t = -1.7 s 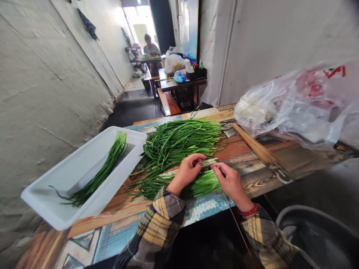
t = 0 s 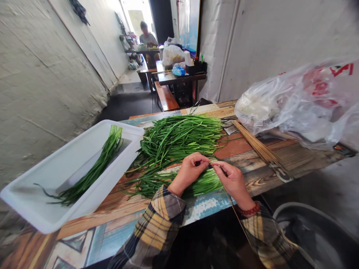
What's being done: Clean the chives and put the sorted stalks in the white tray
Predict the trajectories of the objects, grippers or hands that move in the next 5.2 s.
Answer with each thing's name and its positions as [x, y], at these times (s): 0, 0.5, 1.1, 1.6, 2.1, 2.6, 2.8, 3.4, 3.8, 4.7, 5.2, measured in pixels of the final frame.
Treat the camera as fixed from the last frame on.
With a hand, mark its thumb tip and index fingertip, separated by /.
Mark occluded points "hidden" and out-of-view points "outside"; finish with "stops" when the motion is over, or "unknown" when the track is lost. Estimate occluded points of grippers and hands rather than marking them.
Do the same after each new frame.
left hand: [209, 163]/[211, 165] [208, 163]/[210, 166] [209, 164]/[210, 167] [208, 165]/[210, 169] [208, 167]/[210, 171] [200, 159]/[206, 159] [201, 162]/[204, 164] [204, 162]/[208, 163] stops

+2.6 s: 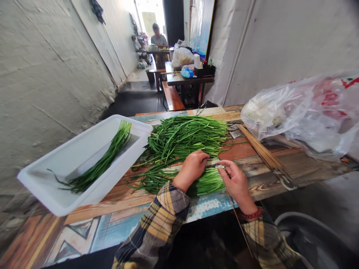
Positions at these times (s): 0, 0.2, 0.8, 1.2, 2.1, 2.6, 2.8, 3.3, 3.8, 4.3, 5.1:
left hand: [205, 159]/[211, 160] [206, 162]/[208, 165] [210, 162]/[213, 164] [211, 162]/[213, 165] [211, 164]/[214, 167] [211, 163]/[215, 165] [211, 164]/[214, 166] [202, 156]/[206, 157] [198, 158]/[199, 160] [196, 157]/[197, 161] [208, 161]/[209, 162]

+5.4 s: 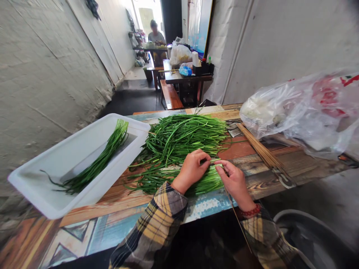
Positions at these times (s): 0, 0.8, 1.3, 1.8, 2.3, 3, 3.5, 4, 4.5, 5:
left hand: [209, 162]/[212, 164] [208, 162]/[213, 164] [208, 163]/[213, 163] [209, 163]/[212, 165] [209, 165]/[212, 165] [211, 167]/[214, 170] [195, 152]/[198, 154] [195, 156]/[196, 159] [205, 159]/[208, 158] [211, 161]/[214, 161]
right hand: [217, 167]/[214, 165] [217, 167]/[213, 164] [217, 167]/[213, 164] [218, 167]/[214, 165] [217, 166]/[219, 155] [217, 167]/[217, 164] stops

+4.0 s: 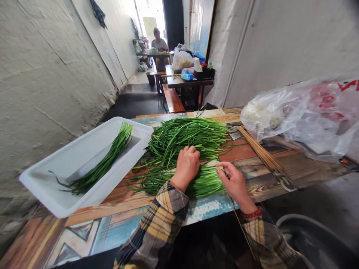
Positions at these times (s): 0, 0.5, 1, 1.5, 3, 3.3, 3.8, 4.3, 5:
small bunch of green chives: [200, 182] [201, 184] [202, 185] [202, 184] [202, 184] [203, 183] [203, 184] [201, 175] [177, 163]
thin bamboo skewer: [236, 213] [236, 214] [237, 214] [237, 214] [237, 213] [237, 212] [236, 212] [227, 181] [206, 128]
left hand: [197, 158]/[198, 161] [207, 162]/[210, 160] [213, 163]/[215, 164] [211, 162]/[213, 166] [212, 165]/[215, 168] [212, 163]/[215, 165] [212, 165]/[214, 167] [207, 157]/[206, 156] [166, 125]/[173, 126]
right hand: [218, 169]/[217, 168] [218, 169]/[217, 168] [219, 169]/[217, 167] [219, 169]/[218, 167] [219, 169]/[219, 164] [223, 167]/[220, 164] [220, 166]/[217, 166] [209, 150]/[211, 160] [211, 131]/[202, 132]

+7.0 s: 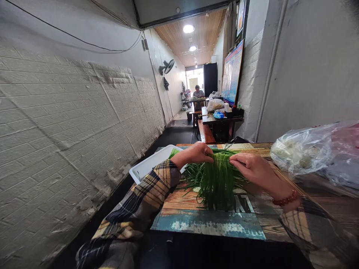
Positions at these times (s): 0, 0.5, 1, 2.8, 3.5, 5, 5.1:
small bunch of green chives: [217, 179] [217, 181] [219, 181] [216, 179] [216, 175] [172, 164] [159, 160]
thin bamboo skewer: [229, 158] [228, 161] [231, 160] [230, 161] [231, 158] [194, 152] [182, 147]
left hand: [213, 161]/[212, 163] [218, 164]/[215, 163] [217, 163]/[216, 161] [210, 158]/[207, 167] [216, 163]/[218, 161] [166, 179]/[169, 173] [154, 167]/[156, 161]
right hand: [232, 161]/[229, 164] [231, 163]/[229, 166] [233, 163]/[231, 167] [232, 165]/[229, 169] [234, 159]/[232, 163] [194, 153]/[194, 152] [184, 148]/[181, 147]

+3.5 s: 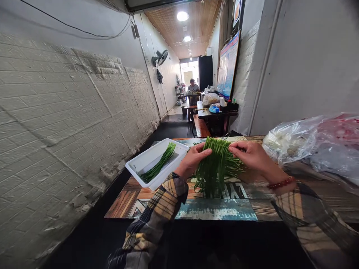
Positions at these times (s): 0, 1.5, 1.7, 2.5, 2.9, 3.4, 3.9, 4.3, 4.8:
small bunch of green chives: [213, 164] [169, 156] [156, 152] [162, 161] [163, 162] [162, 162] [161, 161] [162, 160] [166, 159]
thin bamboo skewer: [228, 148] [191, 144] [179, 139] [177, 148] [178, 148] [177, 147] [175, 148] [176, 148] [180, 149]
left hand: [214, 153]/[215, 151] [165, 171]/[167, 165] [152, 159]/[153, 154] [156, 170]/[159, 166] [157, 169]/[159, 164] [158, 150]/[159, 148] [161, 147]/[161, 148] [162, 146]/[163, 144] [168, 147]/[170, 148]
right hand: [230, 149]/[228, 153] [191, 145]/[191, 144] [181, 141]/[178, 140] [180, 149]/[178, 151] [180, 150]/[179, 151] [178, 149]/[177, 149] [176, 150]/[175, 151] [176, 149]/[176, 151] [179, 149]/[180, 151]

